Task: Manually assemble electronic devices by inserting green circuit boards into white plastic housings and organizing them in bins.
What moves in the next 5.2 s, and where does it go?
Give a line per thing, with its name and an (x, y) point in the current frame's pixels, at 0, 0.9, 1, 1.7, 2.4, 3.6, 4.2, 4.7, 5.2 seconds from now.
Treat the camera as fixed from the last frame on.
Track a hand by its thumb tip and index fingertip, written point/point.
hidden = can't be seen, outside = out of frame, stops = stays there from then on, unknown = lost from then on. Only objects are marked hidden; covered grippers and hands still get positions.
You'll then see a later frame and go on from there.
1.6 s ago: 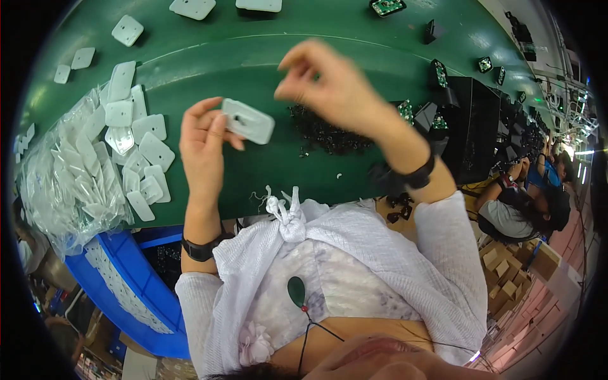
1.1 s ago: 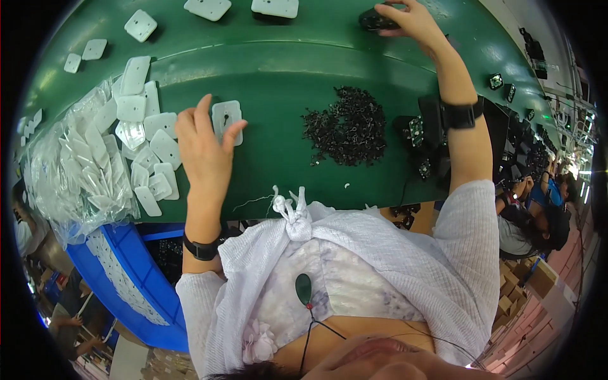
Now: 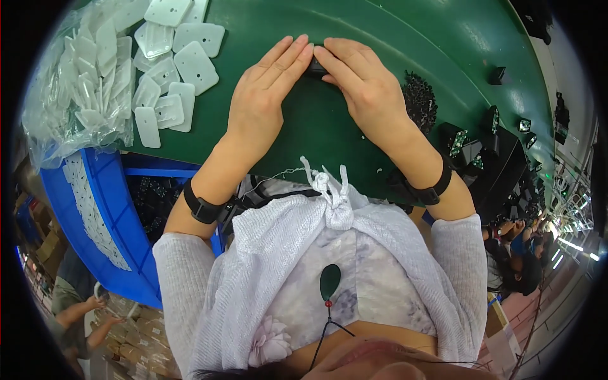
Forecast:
white plastic cover: hidden (392, 60) (400, 48) (438, 15) stops
black housing with circuit board: (316, 65) hidden hidden hidden hidden hidden hidden (409, 0) (409, 0)
white plastic cover: (196, 67) (196, 67) (196, 67) (181, 57) (312, 87) (364, 74) (354, 88) (350, 106) (258, 63)
small black plastic button: hidden hidden hidden hidden hidden (357, 83) (354, 96) (345, 108) (257, 56)
left hand: (281, 77)/(310, 49) (302, 68)/(293, 49) (288, 62)/(272, 41) (191, 69)/(180, 46) (293, 77)/(301, 60) (347, 88)/(349, 82) (342, 96)/(340, 94) (324, 103)/(336, 95) (245, 37)/(246, 22)
right hand: (329, 73)/(320, 50) (382, 37)/(388, 10) (393, 29)/(399, 4) outside (400, 74)/(407, 68) (368, 88)/(374, 85) (363, 95)/(384, 76) (355, 115)/(366, 104) (435, 136)/(454, 116)

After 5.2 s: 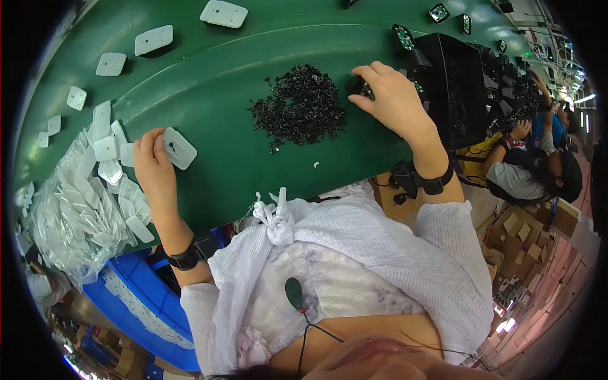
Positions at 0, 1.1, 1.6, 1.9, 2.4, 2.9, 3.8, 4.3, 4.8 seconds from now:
white plastic cover: (178, 148) (170, 158) (170, 158) (170, 158) (170, 158) (170, 158) (182, 150) stops
black housing with circuit board: (361, 88) (239, 159) (236, 161) (232, 164) (230, 163) (221, 172) (182, 132) (173, 157) (175, 139)
small black plastic button: (174, 144) (166, 153) (166, 153) (166, 153) (166, 153) (166, 153) (189, 141) hidden hidden
left hand: (159, 138)/(155, 127) (256, 163)/(235, 119) (247, 162)/(240, 125) (239, 159)/(233, 129) (233, 162)/(224, 138) (228, 168)/(220, 147) (190, 154)/(168, 129) (185, 165)/(182, 135) (195, 145)/(176, 128)
right hand: (354, 98)/(357, 68) (266, 152)/(245, 129) (272, 157)/(250, 133) (265, 160)/(240, 142) (258, 157)/(238, 129) (254, 156)/(235, 134) (214, 117)/(200, 95) (209, 137)/(185, 130) (197, 117)/(184, 104)

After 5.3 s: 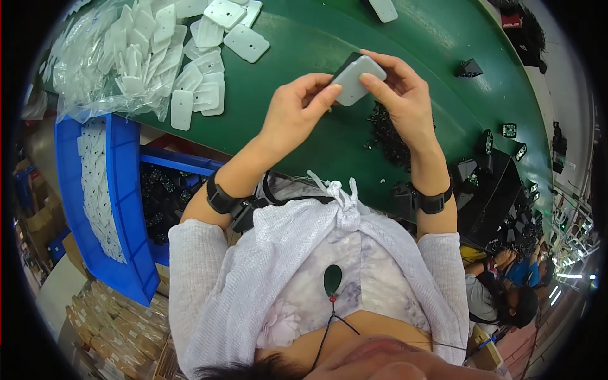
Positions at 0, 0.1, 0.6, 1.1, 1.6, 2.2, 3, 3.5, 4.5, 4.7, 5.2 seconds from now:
white plastic cover: (358, 81) (365, 76) (423, 34) (421, 28) (414, 17) stops
black housing with circuit board: (346, 66) (352, 60) (410, 25) (407, 26) stops
white plastic cover: (246, 43) (246, 43) (246, 43) (228, 29) (328, 85) (347, 94) (345, 88) (342, 86) (313, 76) (314, 77) (336, 78)
black housing with circuit board: (468, 68) (468, 68) (468, 68) (468, 68) (468, 68) (468, 68) (468, 68) (468, 68) (443, 55) (448, 62) (446, 72)
small black plastic button: hidden hidden hidden hidden hidden (353, 98) (339, 92) (327, 83) (308, 70) (317, 72) (338, 78)
left hand: (337, 88)/(335, 83) (342, 86)/(340, 79) (257, 61)/(235, 34) (220, 43)/(219, 31) (304, 78)/(311, 74) (341, 101)/(348, 91) (327, 99)/(331, 85) (329, 98)/(327, 95) (304, 55)/(311, 50) (310, 66)/(310, 46) (313, 88)/(327, 61)
right hand: (362, 79)/(361, 53) (372, 73)/(371, 46) (418, 24)/(415, 17) (418, 24)/(420, 17) (401, 97)/(409, 94) (358, 96)/(364, 83) (350, 100)/(358, 97) (339, 99)/(348, 99) (457, 39)/(469, 42) (451, 52)/(455, 50) (450, 79)/(455, 63)

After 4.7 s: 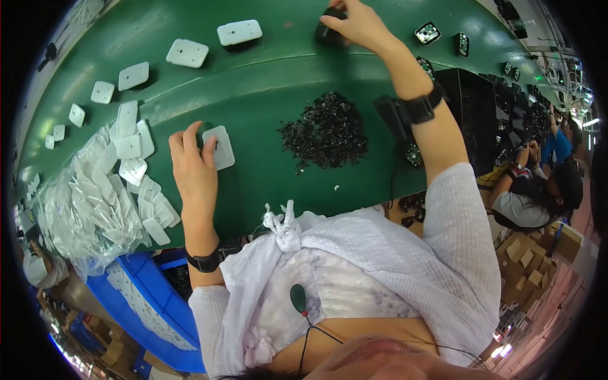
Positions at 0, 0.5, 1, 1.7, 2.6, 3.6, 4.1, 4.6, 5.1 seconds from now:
white plastic cover: (219, 147) (233, 137) hidden hidden (284, 31) (251, 34) stops
black housing with circuit board: (332, 28) (331, 42) (220, 153) (231, 140) (269, 25) (251, 45) stops
white plastic cover: (127, 146) (127, 146) (127, 146) (127, 146) (133, 143) (227, 149) (242, 167) (257, 186) (251, 163)
small black plastic button: (221, 140) (238, 132) hidden hidden hidden hidden hidden hidden hidden
left hand: (213, 139)/(200, 124) (228, 153)/(218, 129) (215, 156)/(213, 130) (236, 150)/(225, 125) (143, 139)/(121, 142) (222, 154)/(220, 150) (272, 151)/(264, 144) (254, 172)/(251, 162) (252, 172)/(249, 153)
right hand: (323, 17)/(328, 11) (341, 44)/(333, 25) (251, 139)/(230, 126) (251, 124)/(232, 109) (283, 23)/(280, 15) (293, 125)/(293, 118) (274, 125)/(284, 128) (261, 158)/(261, 156) (262, 161)/(265, 156)

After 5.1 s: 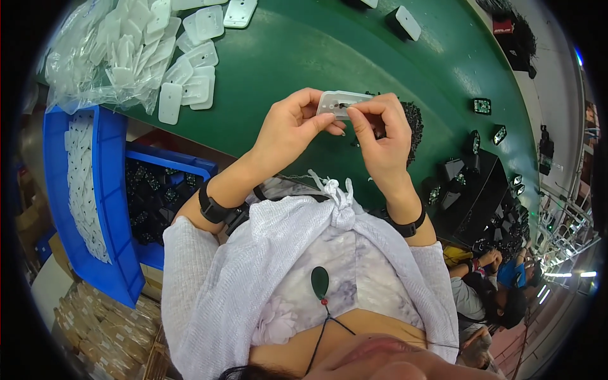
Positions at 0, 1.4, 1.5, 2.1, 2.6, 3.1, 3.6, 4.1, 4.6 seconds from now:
white plastic cover: (344, 104) (282, 76) (281, 73) (304, 72) (320, 77) (328, 78) (338, 79) (348, 80) (423, 47)
black housing with circuit board: (452, 170) hidden hidden (445, 118) (398, 90) (315, 77) (324, 74) (349, 54) hidden
small black plastic button: (342, 105) (277, 70) (276, 68) (302, 69) (321, 76) hidden hidden hidden hidden
left hand: (332, 113)/(337, 97) (276, 52)/(280, 48) (274, 47)/(277, 44) (297, 84)/(300, 50) (299, 84)/(313, 57) (276, 85)/(304, 66) (298, 94)/(311, 61) (327, 88)/(331, 81) (264, 20)/(231, 10)
right hand: (350, 111)/(356, 109) (428, 171)/(436, 148) (433, 177)/(440, 154) (441, 133)/(442, 116) (399, 107)/(410, 80) (327, 90)/(320, 66) (333, 84)/(326, 57) (345, 77)/(349, 46) (424, 40)/(425, 28)

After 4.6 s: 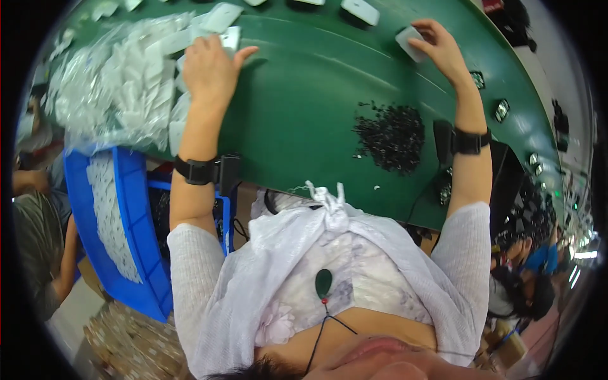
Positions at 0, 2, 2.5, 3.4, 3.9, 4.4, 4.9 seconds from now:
white plastic cover: (411, 44) (403, 30) stops
white plastic cover: (229, 40) (337, 138) (342, 110) (338, 106) (335, 117) (318, 107) (288, 94)
black housing with circuit board: (477, 81) (477, 81) (477, 81) (477, 81) (477, 81) (477, 81) (453, 70)
small black plastic button: hidden hidden (342, 118) (330, 113) (332, 118) (312, 103) (289, 89)
left hand: (252, 47)/(220, 43) (329, 120)/(332, 117) (331, 119)/(333, 105) (330, 120)/(331, 113) (326, 115)/(329, 118) (298, 97)/(304, 87) (291, 90)/(281, 70)
right hand: (413, 36)/(412, 22) (352, 120)/(351, 112) (349, 127)/(353, 123) (340, 113)/(346, 118) (341, 120)/(357, 111) (359, 96)/(371, 85) (456, 69)/(456, 72)

